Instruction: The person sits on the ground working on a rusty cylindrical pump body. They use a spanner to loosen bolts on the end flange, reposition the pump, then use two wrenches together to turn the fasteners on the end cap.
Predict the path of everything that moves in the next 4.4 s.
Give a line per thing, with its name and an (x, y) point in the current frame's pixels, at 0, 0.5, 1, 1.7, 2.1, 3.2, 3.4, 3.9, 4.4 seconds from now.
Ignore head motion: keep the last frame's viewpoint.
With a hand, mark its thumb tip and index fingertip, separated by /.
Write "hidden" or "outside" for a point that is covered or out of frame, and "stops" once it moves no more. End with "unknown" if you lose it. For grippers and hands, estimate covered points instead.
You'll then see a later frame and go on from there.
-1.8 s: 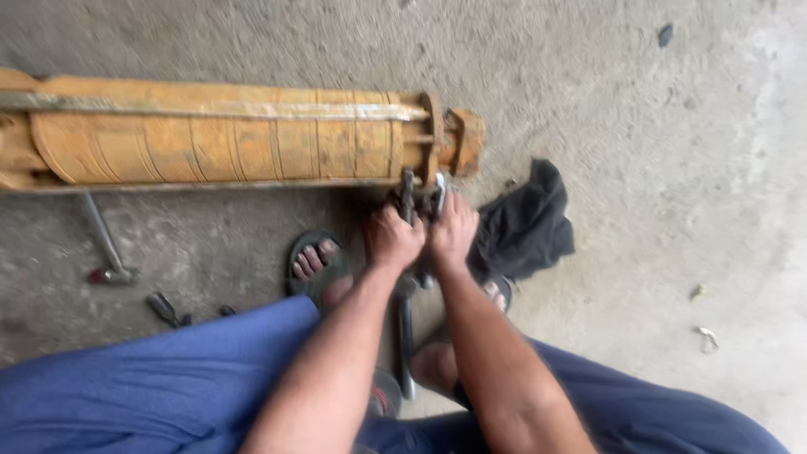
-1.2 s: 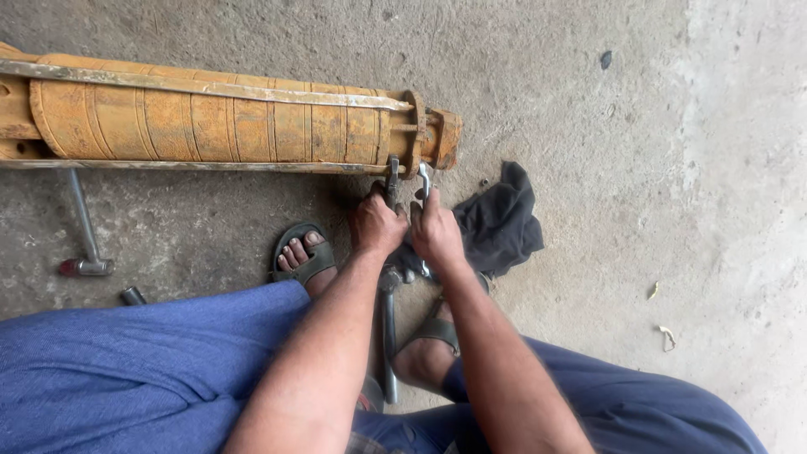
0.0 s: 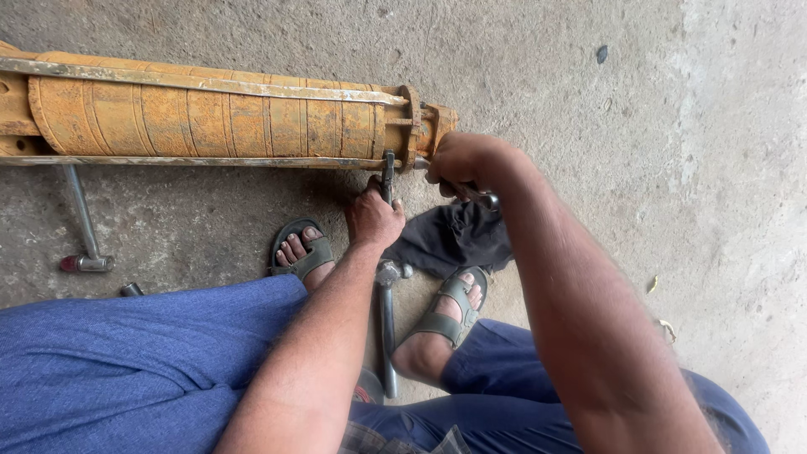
silver ring spanner: (462, 188) (417, 200) (415, 200) (416, 195) (417, 199) (437, 202) (437, 195) (425, 201) (417, 194)
dark metal gripping wrench: (387, 183) (386, 186) (385, 184) (390, 176) (387, 178) (379, 179) (379, 180) (369, 182) (368, 187)
left hand: (398, 200)/(387, 193) (397, 204)/(382, 200) (397, 202)/(380, 200) (399, 200)/(380, 194) (395, 207)/(385, 205) (392, 207)/(374, 204) (391, 209)/(378, 209) (387, 195)/(369, 208) (387, 208)/(367, 212)
right hand: (435, 180)/(440, 190) (403, 206)/(421, 194) (399, 206)/(409, 200) (404, 208)/(406, 203) (406, 212)/(410, 204) (430, 210)/(435, 199) (435, 201)/(435, 203) (424, 217)/(433, 212) (409, 201)/(421, 196)

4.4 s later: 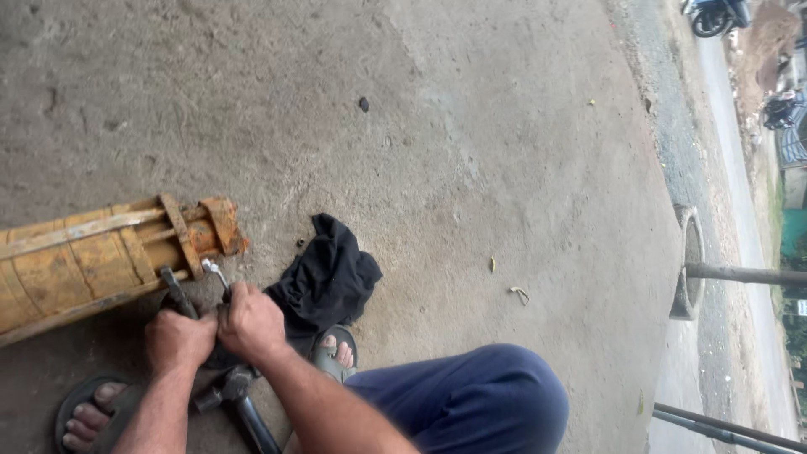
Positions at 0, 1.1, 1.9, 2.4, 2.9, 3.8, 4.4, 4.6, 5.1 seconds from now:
silver ring spanner: (226, 290) (255, 280) (227, 292) (242, 296) (266, 284) (230, 302) (218, 286) (213, 280) (213, 270)
right hand: (218, 301)/(232, 289) (236, 279)/(245, 284) (220, 296)/(230, 277) (239, 288)/(249, 282) (233, 275)/(246, 287) (234, 308)/(244, 303) (221, 292)/(232, 286) (222, 289)/(227, 283) (227, 286)/(231, 278)

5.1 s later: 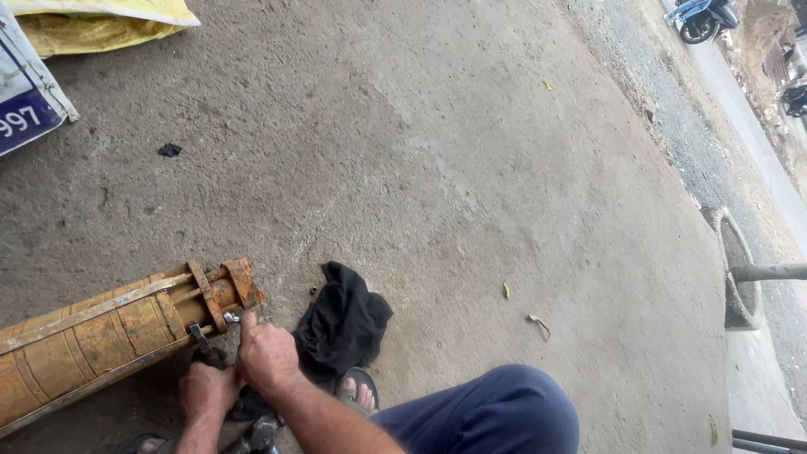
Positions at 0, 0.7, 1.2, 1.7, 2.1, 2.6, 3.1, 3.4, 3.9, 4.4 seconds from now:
silver ring spanner: (237, 323) (269, 335) (284, 341) (261, 352) (241, 336) (253, 332) (276, 308) (286, 333) (289, 330) (276, 315)
right hand: (249, 337)/(253, 329) (264, 329)/(271, 318) (256, 325)/(271, 331) (235, 338)/(249, 347) (244, 347)/(254, 329) (250, 340)/(256, 323) (270, 322)/(275, 307) (271, 323)/(282, 314) (256, 325)/(276, 334) (249, 320)/(253, 329)

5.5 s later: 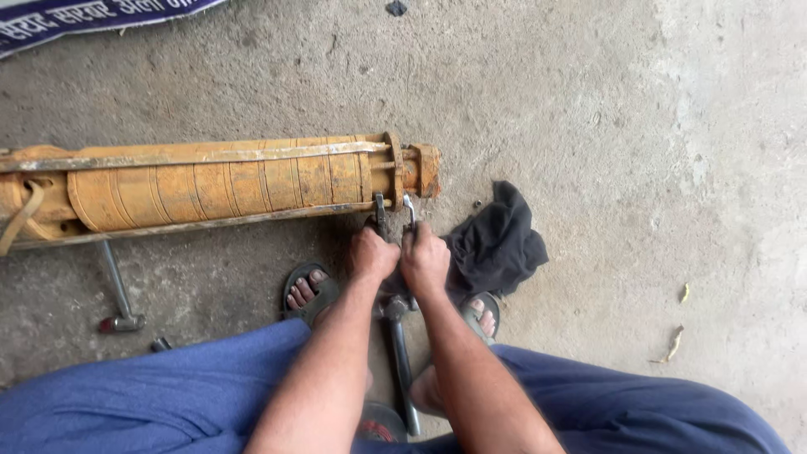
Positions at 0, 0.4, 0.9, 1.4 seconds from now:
silver ring spanner: (412, 228) (423, 229) (438, 250) (418, 236)
right hand: (407, 229)/(415, 220) (412, 231)/(418, 228) (421, 230)/(434, 249) (417, 233)/(422, 227)

